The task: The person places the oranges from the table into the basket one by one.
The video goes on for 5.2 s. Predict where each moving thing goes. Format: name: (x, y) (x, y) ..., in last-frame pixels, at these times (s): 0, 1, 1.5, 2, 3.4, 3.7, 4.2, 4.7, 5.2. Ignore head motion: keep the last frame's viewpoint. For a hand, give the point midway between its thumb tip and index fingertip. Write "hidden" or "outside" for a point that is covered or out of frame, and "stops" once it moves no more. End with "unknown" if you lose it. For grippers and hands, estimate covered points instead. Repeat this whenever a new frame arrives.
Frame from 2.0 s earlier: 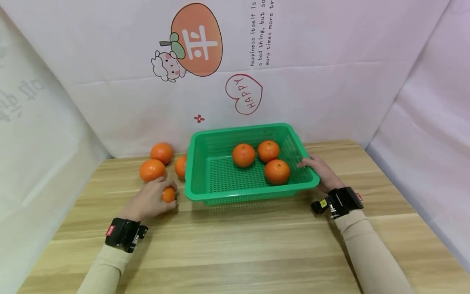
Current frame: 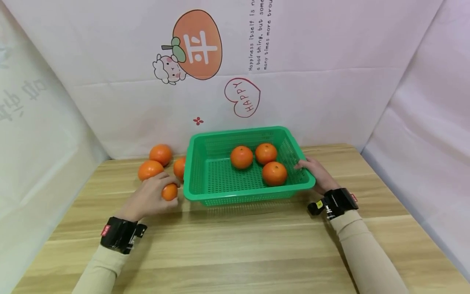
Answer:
orange: (168, 191) (170, 184) (179, 177) (189, 171) (235, 153) (241, 159) (249, 169) (250, 175) (250, 176)
left hand: (183, 192) (186, 184) (196, 178) (207, 174) (248, 158) (255, 164) (264, 176) (264, 183) (265, 183)

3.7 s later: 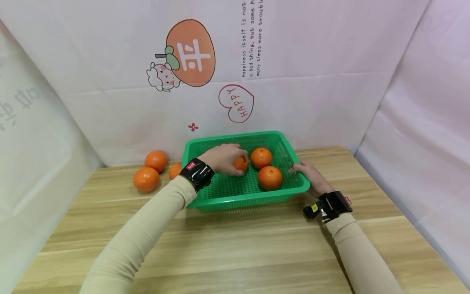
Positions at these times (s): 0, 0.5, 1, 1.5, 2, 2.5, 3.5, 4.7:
orange: (236, 163) (245, 173) (246, 179) (246, 180) stops
left hand: (250, 168) (259, 180) (260, 186) stops

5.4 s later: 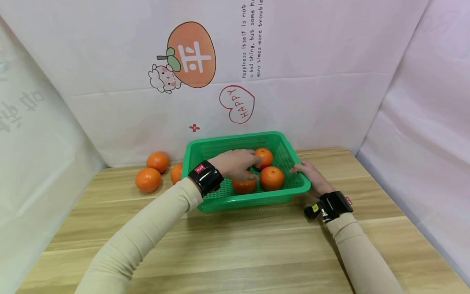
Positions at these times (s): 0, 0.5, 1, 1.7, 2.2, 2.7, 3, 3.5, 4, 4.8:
orange: (148, 180) (148, 180) (148, 180) (148, 180) (148, 180) (148, 182) (152, 182) (156, 182) (155, 183) (161, 171)
left hand: (261, 175) (240, 162) (195, 160) (160, 168) (156, 170) (159, 177) (164, 181) (169, 186) (167, 187) (174, 174)

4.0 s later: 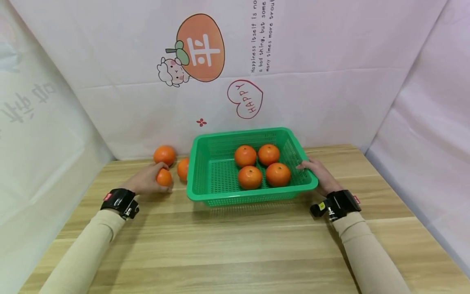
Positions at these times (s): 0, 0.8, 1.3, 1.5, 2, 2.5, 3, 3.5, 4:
orange: (162, 177) (169, 165) (187, 158) (196, 157) (220, 149) (231, 145) (232, 151) (227, 157) (225, 159)
left hand: (174, 181) (181, 169) (200, 161) (210, 161) (233, 152) (243, 149) (244, 155) (240, 160) (237, 160)

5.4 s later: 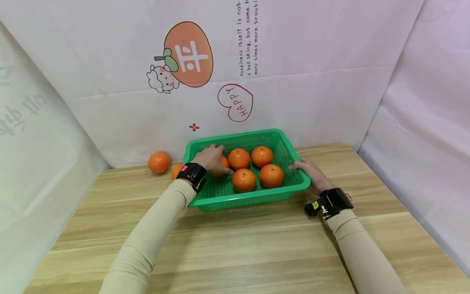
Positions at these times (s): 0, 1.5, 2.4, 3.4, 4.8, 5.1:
left hand: (234, 162) (174, 141) (163, 154) (167, 168) (170, 164) (175, 160)

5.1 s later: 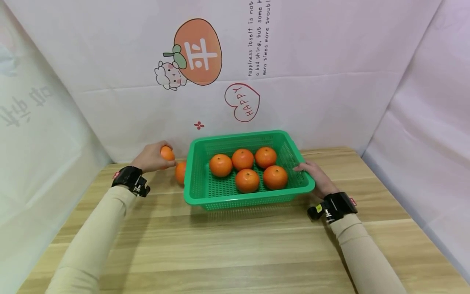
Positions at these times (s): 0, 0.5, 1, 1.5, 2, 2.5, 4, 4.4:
orange: (165, 154) (174, 148) (186, 147) (202, 151) (215, 156) (218, 159) (227, 172) (227, 180)
left hand: (179, 157) (187, 151) (200, 150) (216, 156) (230, 162) (234, 164) (239, 180) (237, 187)

